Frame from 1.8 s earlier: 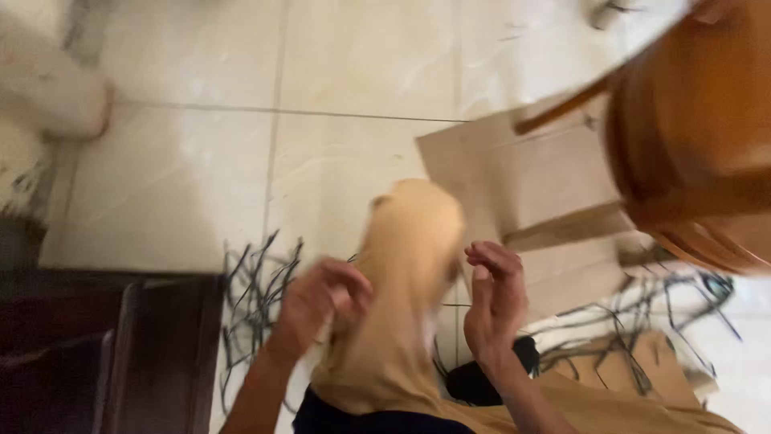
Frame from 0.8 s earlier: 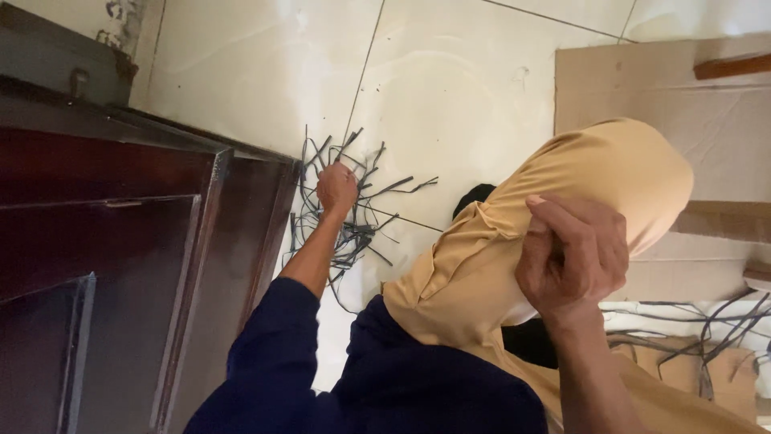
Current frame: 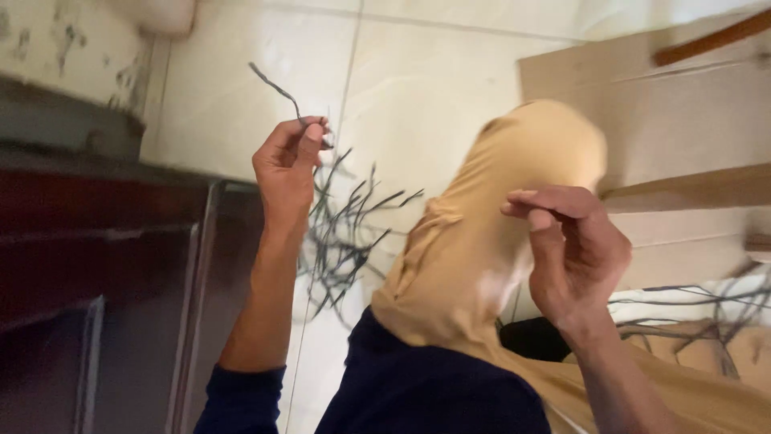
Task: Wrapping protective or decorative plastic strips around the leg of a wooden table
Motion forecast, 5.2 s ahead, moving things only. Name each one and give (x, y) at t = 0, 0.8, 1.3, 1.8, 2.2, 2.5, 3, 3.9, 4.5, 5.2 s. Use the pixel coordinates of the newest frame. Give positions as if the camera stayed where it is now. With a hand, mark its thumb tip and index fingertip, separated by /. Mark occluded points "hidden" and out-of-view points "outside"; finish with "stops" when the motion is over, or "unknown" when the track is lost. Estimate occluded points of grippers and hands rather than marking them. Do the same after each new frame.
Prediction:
short black plastic strip: (296, 113) (737, 297) (726, 248) (768, 237) outside (751, 251) (749, 235) (755, 211) (742, 207) (748, 212)
left hand: (319, 131)/(321, 122) outside (721, 160)/(746, 149) (757, 173)/(746, 177) (728, 167)/(711, 171) (759, 161)/outside (732, 168)/(737, 170) (755, 201)/outside (729, 202)/(742, 167) (726, 201)/(726, 200)
right hand: (532, 214)/(528, 201) outside/(754, 268) outside (770, 210)/(765, 214) outside/(764, 221) outside outside (742, 211)/outside (759, 212)/outside (761, 223)/(769, 233)

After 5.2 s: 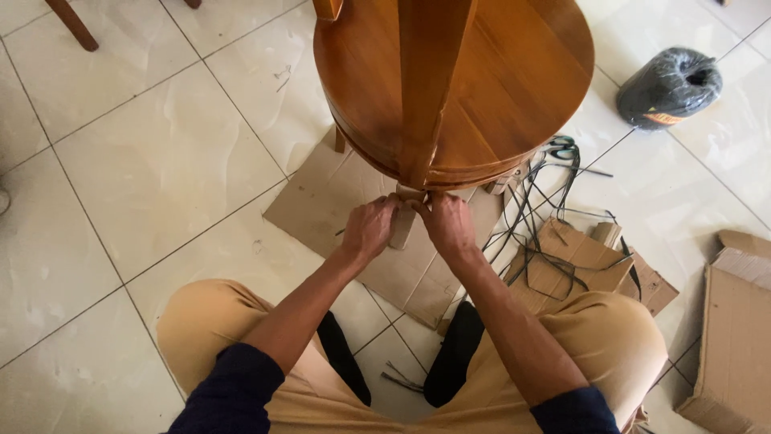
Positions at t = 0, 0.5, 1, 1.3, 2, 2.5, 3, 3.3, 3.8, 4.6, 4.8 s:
left hand: (392, 207)/(396, 204) (398, 212)/(401, 206) (391, 229)/(395, 216) (410, 243)/(413, 236) (397, 211)/(397, 209) (405, 208)/(405, 221) (387, 200)/(389, 203) (385, 195)/(385, 198) (397, 197)/(395, 199) (409, 197)/(403, 199) (409, 199)/(404, 202)
right hand: (414, 204)/(427, 203) (417, 216)/(417, 223) (412, 217)/(407, 214) (412, 216)/(404, 215) (411, 223)/(403, 218) (412, 215)/(406, 214) (432, 199)/(423, 201) (447, 188)/(433, 192) (437, 177)/(431, 174) (435, 195)/(451, 167) (420, 196)/(424, 177)

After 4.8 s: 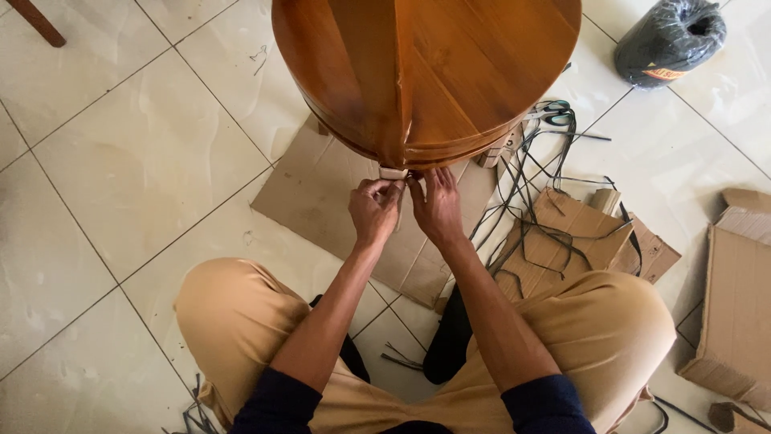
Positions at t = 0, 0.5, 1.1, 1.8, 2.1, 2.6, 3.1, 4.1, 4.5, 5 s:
left hand: (401, 186)/(396, 189) (401, 188)/(402, 191) (400, 186)/(400, 186) (401, 188)/(397, 185) (403, 191)/(399, 186) (401, 192)/(393, 190) (401, 192)/(396, 189) (401, 192)/(399, 188) (391, 188)/(387, 187) (385, 185)/(382, 185)
right hand: (414, 181)/(417, 161) (413, 188)/(409, 190) (404, 197)/(403, 202) (404, 192)/(403, 196) (409, 191)/(410, 188) (409, 184)/(403, 185) (408, 183)/(401, 185) (410, 182)/(409, 183) (419, 176)/(417, 181) (427, 171)/(423, 178)

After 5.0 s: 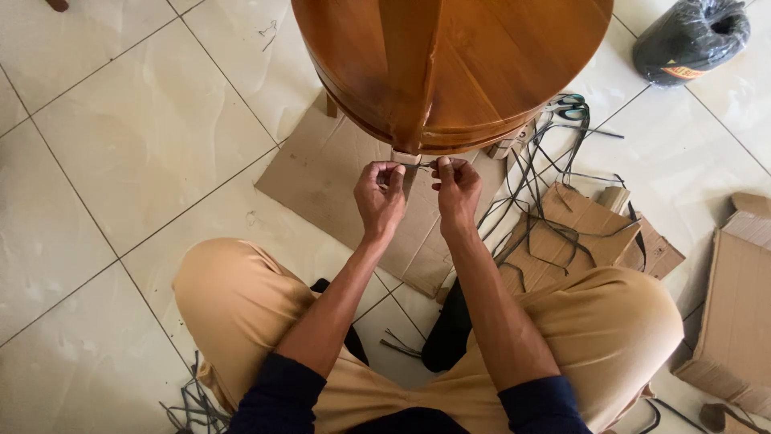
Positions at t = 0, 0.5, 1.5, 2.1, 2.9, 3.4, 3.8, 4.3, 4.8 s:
short black plastic strip: (414, 166) (416, 149) stops
long black plastic strip: hidden hidden hidden hidden (194, 409) (104, 398) (151, 342) (226, 241) (267, 204)
left hand: (401, 169)/(397, 169) (406, 173)/(394, 164) (408, 181)/(399, 167) (222, 385)/(214, 378) (198, 408)/(194, 402) (83, 384)/(88, 369) outside outside outside
right hand: (444, 157)/(440, 164) (447, 173)/(440, 180) (437, 171)/(428, 180) (278, 344)/(287, 340) (278, 347)/(286, 346) (200, 354)/(188, 341) (219, 314)/(218, 333) (364, 203)/(367, 221) (446, 154)/(442, 161)

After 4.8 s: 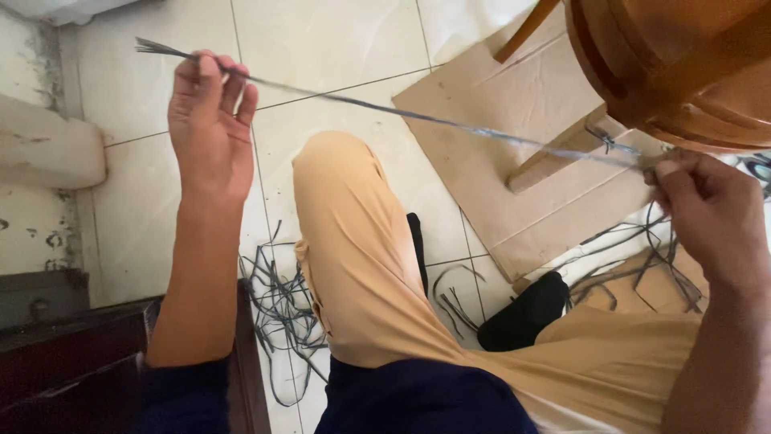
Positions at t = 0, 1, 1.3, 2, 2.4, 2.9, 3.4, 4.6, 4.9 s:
long black plastic strip: (476, 130) (574, 249) (571, 219) (580, 200) (587, 194) (597, 177) (550, 180) (557, 170) (555, 172)
left hand: (208, 69)/(207, 64) (500, 121)/(495, 118) (555, 116)/(563, 112) (559, 129)/(572, 114) (553, 129)/(570, 114) (549, 123)/(544, 127) (544, 196)/(541, 197) (552, 171)/(557, 178) (549, 163)/(555, 171)
right hand: (670, 167)/(655, 172) (600, 210)/(586, 206) (597, 169)/(590, 161) (578, 150)/(574, 146) (585, 152)/(576, 147) (584, 150)/(580, 154) (563, 176)/(546, 175) (569, 191)/(555, 196) (561, 202)/(545, 208)

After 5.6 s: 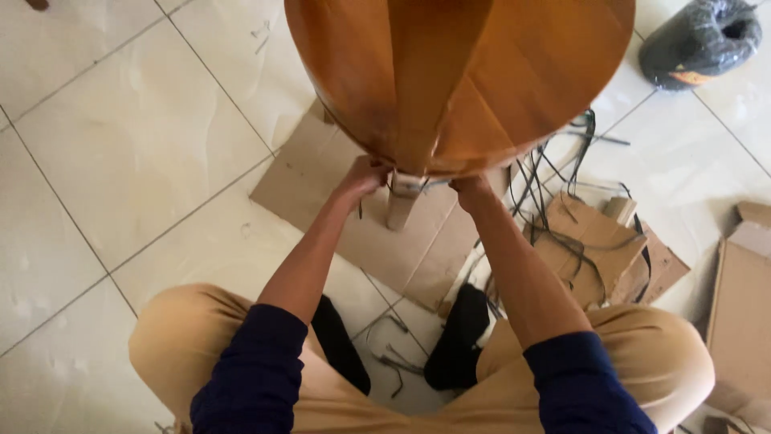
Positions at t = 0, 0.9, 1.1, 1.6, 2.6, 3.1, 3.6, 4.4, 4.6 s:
long black plastic strip: (398, 183) (392, 201) (390, 199) (404, 191) (403, 190) (399, 209) (401, 217) (405, 206) (408, 204)
left hand: (389, 166)/(392, 172) (382, 179)/(376, 194) (381, 186)/(379, 197) (366, 176)/(370, 183) (346, 178)/(348, 182) (396, 242)/(399, 240) (399, 232)/(397, 232) (400, 208)/(397, 218) (405, 208)/(403, 222)
right hand: (461, 166)/(459, 166) (401, 217)/(397, 216) (398, 214)/(404, 210) (446, 201)/(433, 201) (418, 208)/(411, 208) (402, 215)/(406, 217) (400, 224)/(391, 219) (409, 219)/(403, 225) (410, 219)/(405, 225)

